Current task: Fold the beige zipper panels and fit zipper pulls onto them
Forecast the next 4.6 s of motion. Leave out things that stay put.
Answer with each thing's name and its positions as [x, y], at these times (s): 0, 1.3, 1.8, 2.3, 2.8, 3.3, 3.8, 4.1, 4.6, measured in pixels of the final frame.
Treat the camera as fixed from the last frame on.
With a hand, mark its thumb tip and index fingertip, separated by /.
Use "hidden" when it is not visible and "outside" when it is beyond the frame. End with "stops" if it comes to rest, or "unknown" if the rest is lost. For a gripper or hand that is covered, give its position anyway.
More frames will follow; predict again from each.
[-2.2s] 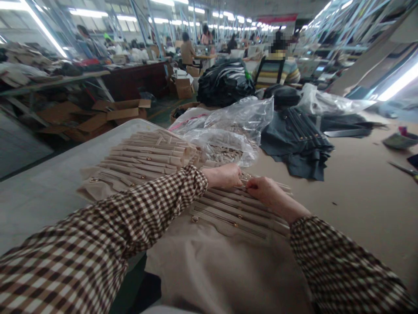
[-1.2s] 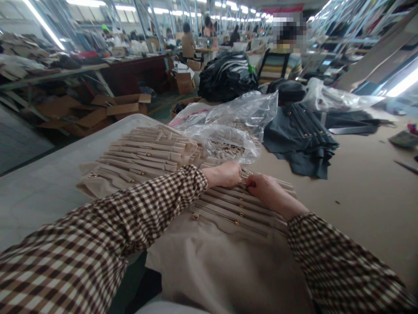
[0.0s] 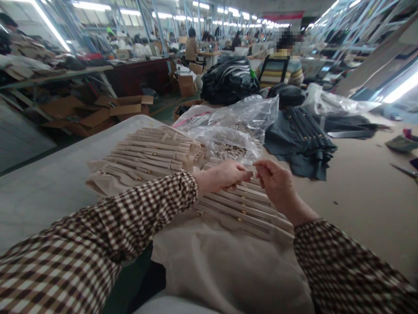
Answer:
left hand: [255, 175]/[249, 182] [242, 187]/[241, 190] [237, 187]/[238, 191] [247, 171]/[240, 181] unknown
right hand: [257, 167]/[254, 165] [251, 192]/[248, 195] [252, 193]/[248, 194] [241, 185]/[238, 186] [236, 188]/[233, 191] [247, 182]/[248, 182] [250, 197]/[245, 198] stops

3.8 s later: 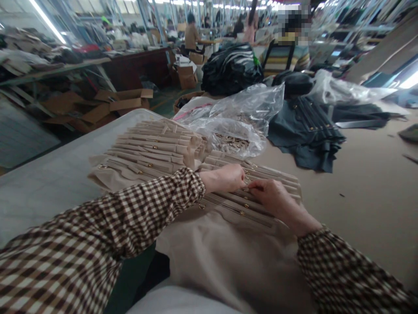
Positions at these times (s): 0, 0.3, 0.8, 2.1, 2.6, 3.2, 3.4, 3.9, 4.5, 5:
left hand: [245, 186]/[239, 190] [242, 186]/[238, 190] [238, 186]/[236, 190] [252, 185]/[246, 187] [243, 192]/[240, 197] [242, 189]/[235, 192] [256, 170]/[248, 182] [246, 156]/[246, 175] [257, 165]/[249, 183] [247, 198]/[242, 201]
right hand: [253, 189]/[247, 191] [253, 190]/[248, 192] [250, 190]/[247, 192] [252, 186]/[254, 188] [253, 198]/[250, 201] [252, 196]/[250, 198] [243, 184]/[243, 183] [236, 183]/[232, 176] [260, 174]/[256, 170] [254, 200]/[249, 200]

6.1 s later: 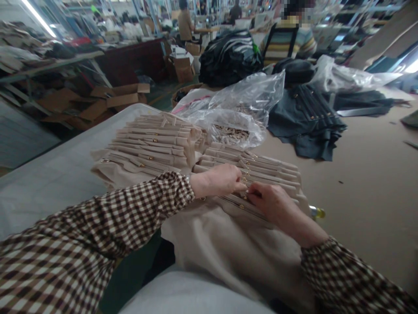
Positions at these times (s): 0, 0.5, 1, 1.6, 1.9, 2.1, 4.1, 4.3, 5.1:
mallet with black and yellow head: [317, 212] [317, 212] [317, 212] [317, 212] [317, 212] [317, 212] hidden hidden [301, 167]
left hand: [246, 184]/[236, 187] [246, 143]/[253, 168] [261, 175]/[246, 187] [237, 197]/[233, 204] [236, 197]/[234, 203] [235, 196]/[232, 200] [257, 169]/[252, 154] [253, 169]/[252, 156] [244, 170]/[247, 159]
right hand: [251, 192]/[251, 197] [232, 178]/[231, 174] [253, 186]/[252, 189] [250, 203]/[243, 206] stops

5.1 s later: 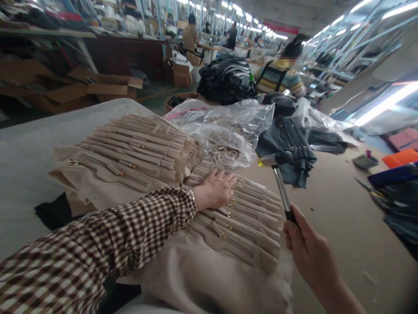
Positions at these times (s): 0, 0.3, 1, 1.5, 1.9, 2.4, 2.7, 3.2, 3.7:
mallet with black and yellow head: [283, 194] [274, 200] [264, 213] [277, 222] [263, 238] [269, 232] [266, 237] [288, 275] [252, 282]
left hand: [233, 191]/[236, 179] [231, 191]/[236, 180] [231, 192]/[236, 181] [233, 192]/[238, 179] [224, 222]/[229, 203] [222, 221]/[229, 202] stops
right hand: [284, 223]/[281, 208] [280, 227]/[277, 211] [275, 240]/[269, 223] [284, 255]/[279, 234] [277, 269]/[270, 247] [276, 262]/[271, 240] [278, 273]/[271, 250] [282, 305]/[277, 274] outside/[262, 290]

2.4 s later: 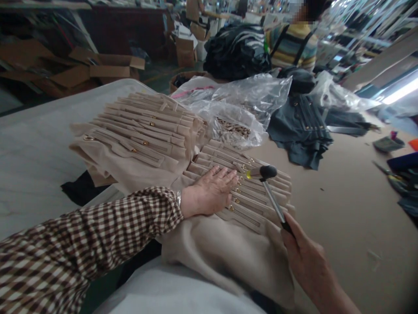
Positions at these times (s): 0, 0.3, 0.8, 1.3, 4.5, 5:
mallet with black and yellow head: [277, 208] [274, 212] [294, 244] [258, 249] [297, 195] [267, 191]
right hand: [283, 232]/[279, 214] [284, 241]/[278, 223] [287, 266]/[284, 242] [277, 282]/[268, 254] [292, 202]/[290, 195] [258, 213]/[257, 201]

